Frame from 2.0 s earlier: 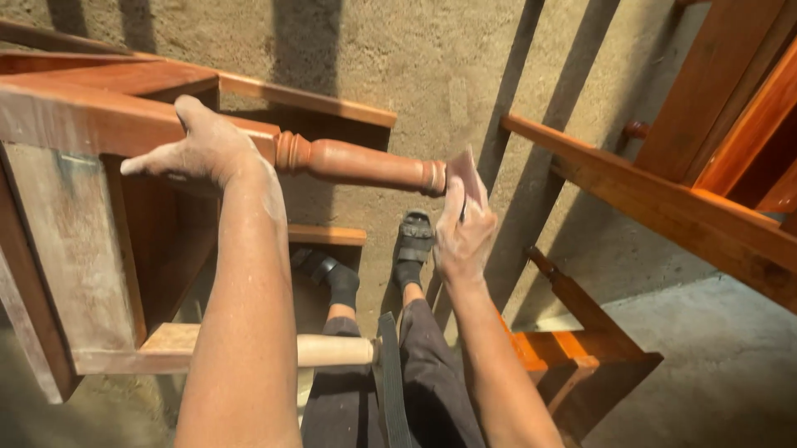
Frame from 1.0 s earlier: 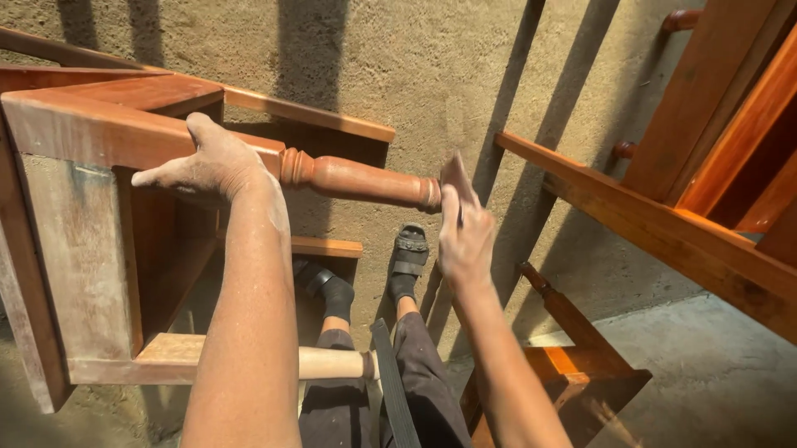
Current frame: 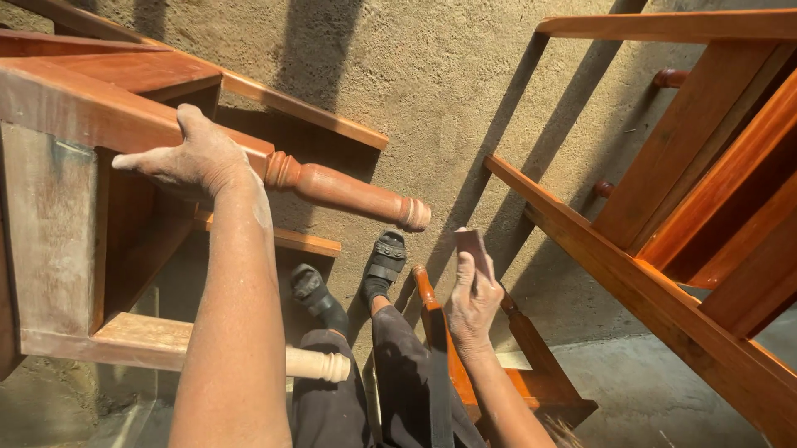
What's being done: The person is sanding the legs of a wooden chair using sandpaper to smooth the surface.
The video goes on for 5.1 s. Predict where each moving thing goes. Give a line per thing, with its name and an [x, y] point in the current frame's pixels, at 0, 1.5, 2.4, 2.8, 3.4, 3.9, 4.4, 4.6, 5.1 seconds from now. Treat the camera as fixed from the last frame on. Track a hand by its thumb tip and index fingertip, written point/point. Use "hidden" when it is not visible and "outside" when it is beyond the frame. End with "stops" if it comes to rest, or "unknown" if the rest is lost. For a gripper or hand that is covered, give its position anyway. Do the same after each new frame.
folded piece of sandpaper: [471, 250] [432, 224] [423, 214] [428, 221] [420, 213] [411, 202] [401, 199] [403, 202] [400, 206]
right hand: [447, 249]/[442, 242] [419, 221]/[432, 190] [432, 215]/[433, 197] [431, 213]/[434, 194] [423, 216]/[422, 206] [425, 201]/[422, 192] [420, 206]/[414, 191] [410, 208]/[404, 192] [397, 202]/[409, 195]

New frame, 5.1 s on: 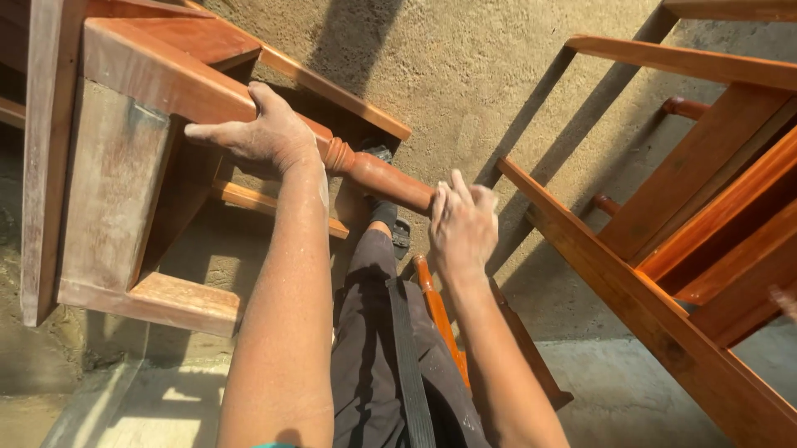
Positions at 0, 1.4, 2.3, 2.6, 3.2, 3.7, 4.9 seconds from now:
small wooden table with turned legs: [157, 164] [151, 175] [147, 167] [152, 172] [150, 163] [152, 171] [140, 150]
folded piece of sandpaper: [438, 203] hidden [435, 209] [431, 217] [435, 202] hidden [437, 178]
right hand: [438, 199]/[446, 194] [438, 195]/[443, 189] [456, 231]/[440, 200] [435, 220]/[437, 196] [440, 220]/[440, 192] [443, 220]/[431, 192] [440, 184]/[439, 183]

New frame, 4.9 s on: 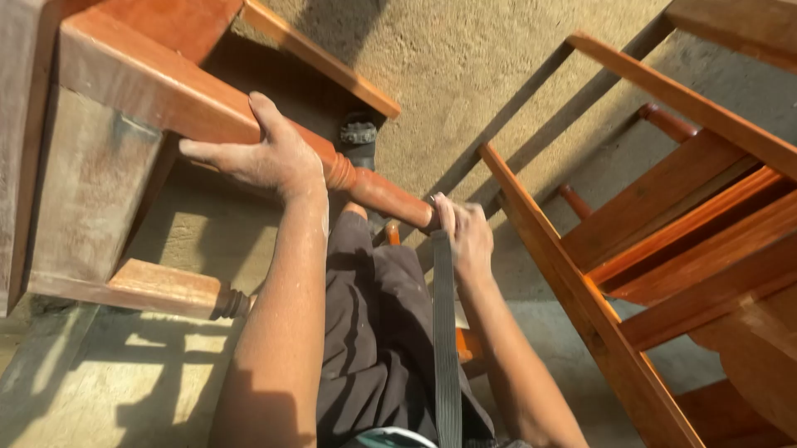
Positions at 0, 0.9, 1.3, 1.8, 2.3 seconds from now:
small wooden table with turned legs: [143, 172] [151, 187] [128, 204] [122, 254] [140, 215]
left hand: [253, 108]/[180, 150] [249, 109]/[177, 149] [243, 106]/[172, 147] [228, 150]/[184, 182] [226, 151]/[167, 165]
right hand: [440, 216]/[438, 208] [430, 215]/[429, 215] [400, 213]/[384, 197] [350, 216]/[351, 209] [277, 87]/[294, 100]

